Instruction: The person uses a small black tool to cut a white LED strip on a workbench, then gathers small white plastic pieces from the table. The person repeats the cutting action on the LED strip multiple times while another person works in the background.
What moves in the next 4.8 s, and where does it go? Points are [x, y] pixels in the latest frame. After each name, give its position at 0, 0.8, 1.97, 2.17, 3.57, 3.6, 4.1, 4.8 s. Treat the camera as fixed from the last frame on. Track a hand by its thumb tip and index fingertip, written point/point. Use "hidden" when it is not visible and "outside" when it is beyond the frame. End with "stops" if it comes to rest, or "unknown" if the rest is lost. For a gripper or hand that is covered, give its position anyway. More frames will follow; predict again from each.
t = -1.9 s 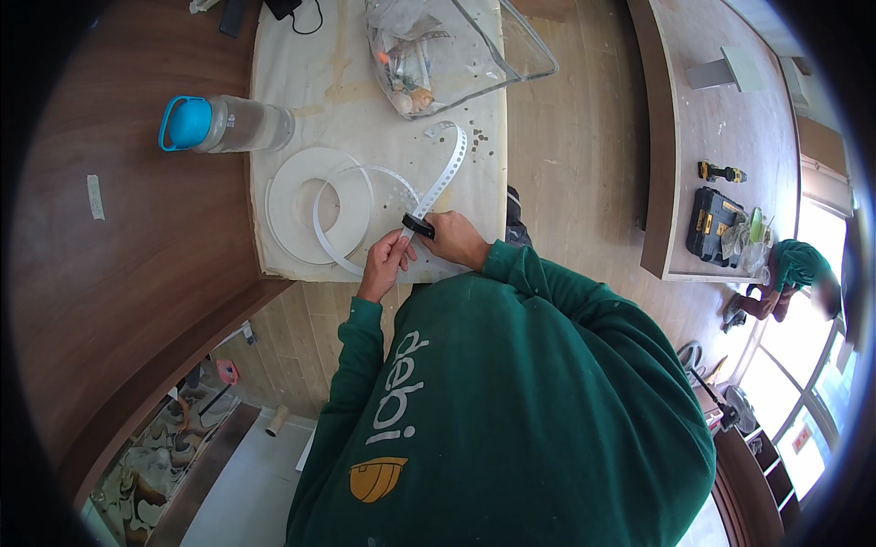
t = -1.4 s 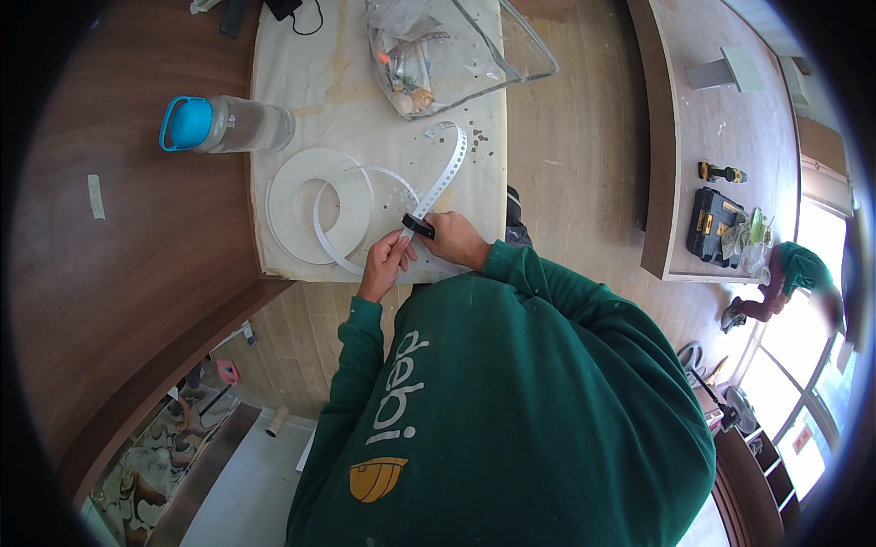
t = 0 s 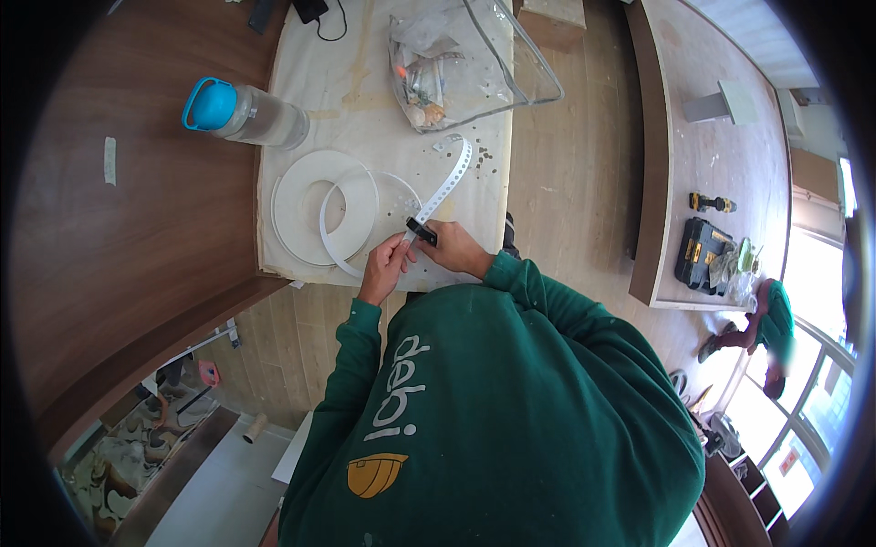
black hand punch tool: [423, 232] [466, 174] stops
white perforated strip: [446, 187] [334, 182] [334, 209] [329, 204] [315, 204] [314, 202] [309, 188] [368, 194]
left hand: [407, 241]/[415, 247] [348, 228]/[347, 213] [345, 251]/[344, 234] [342, 251]/[342, 233] [334, 245]/[335, 232] [334, 245]/[335, 232] [327, 232]/[328, 220] [366, 239]/[372, 233]
right hand: [421, 242]/[427, 238] [465, 180]/[474, 151] [451, 241]/[448, 203] [448, 249]/[450, 209] [442, 235]/[417, 202] [442, 236]/[416, 203] [441, 222]/[418, 188] [481, 194]/[495, 151]

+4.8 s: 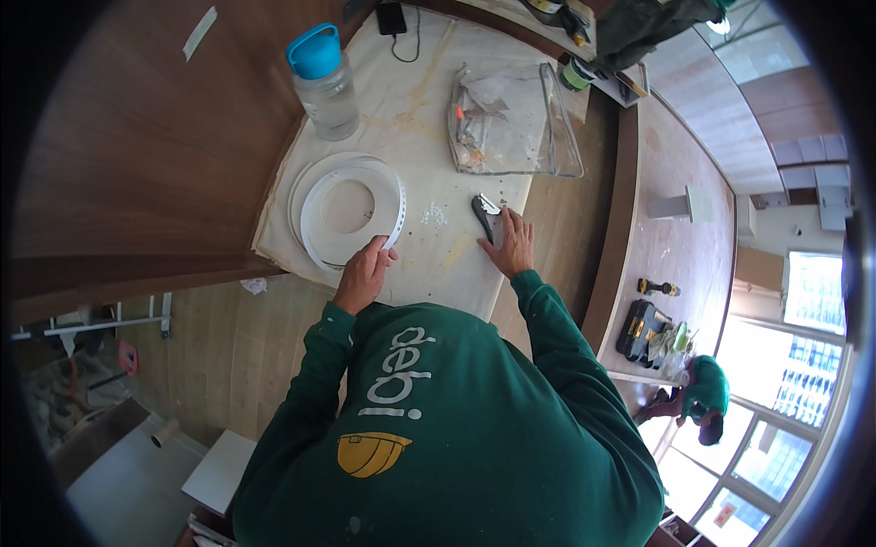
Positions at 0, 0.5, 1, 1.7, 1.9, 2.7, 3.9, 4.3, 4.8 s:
black hand punch tool: [485, 215] [499, 216] [450, 256] [446, 243] [446, 242] [440, 237] stops
white perforated strip: [401, 208] [337, 138] [427, 191] [444, 198] [445, 199] [450, 209] stops
left hand: [386, 249]/[390, 246] [345, 205]/[352, 193] [408, 228]/[415, 231] [413, 232]/[420, 241] [414, 230]/[421, 239] [415, 241]/[416, 248] stops
right hand: [482, 242]/[505, 208] [494, 232]/[499, 213] [434, 275]/[436, 256] [429, 264]/[432, 244] [430, 263]/[434, 243] [432, 261]/[437, 245] [420, 246]/[431, 247] stops

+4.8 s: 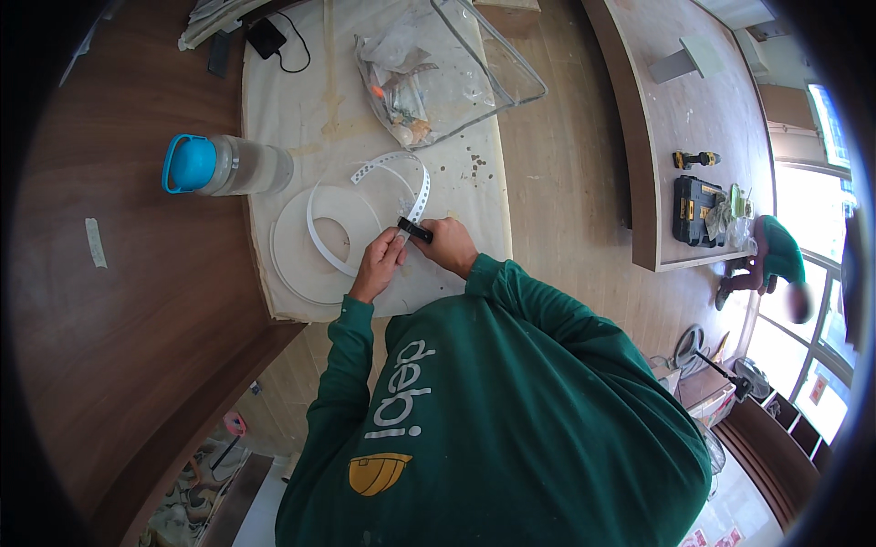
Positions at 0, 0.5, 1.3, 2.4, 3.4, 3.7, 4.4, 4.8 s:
right hand: [415, 238]/[424, 238] [416, 245]/[426, 243] [414, 251]/[421, 246] stops

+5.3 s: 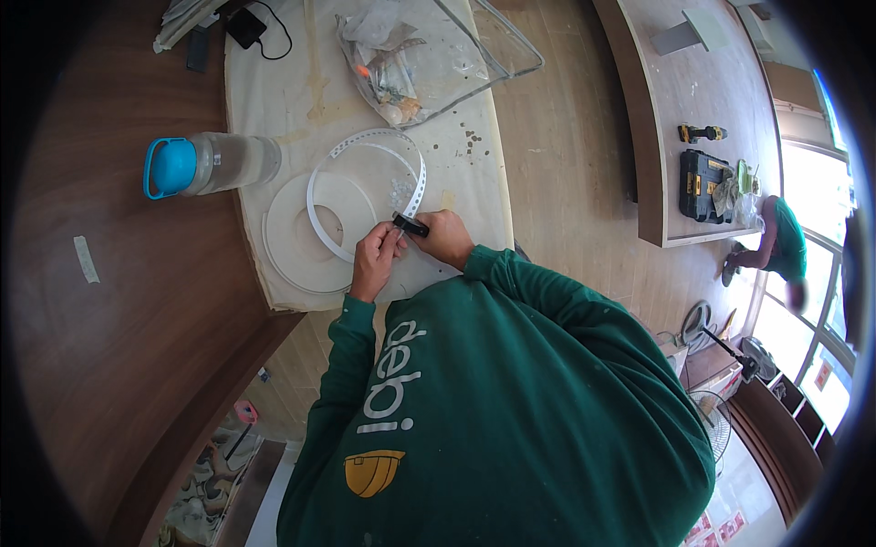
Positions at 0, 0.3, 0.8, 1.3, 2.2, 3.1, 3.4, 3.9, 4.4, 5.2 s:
right hand: [410, 232]/[421, 232] [416, 236]/[420, 234] [413, 244]/[418, 236] [412, 245]/[419, 237] [411, 240]/[423, 234] [410, 240]/[419, 235] [409, 236]/[419, 234] [409, 235]/[420, 232] [405, 246]/[417, 238] [405, 249]/[413, 237]

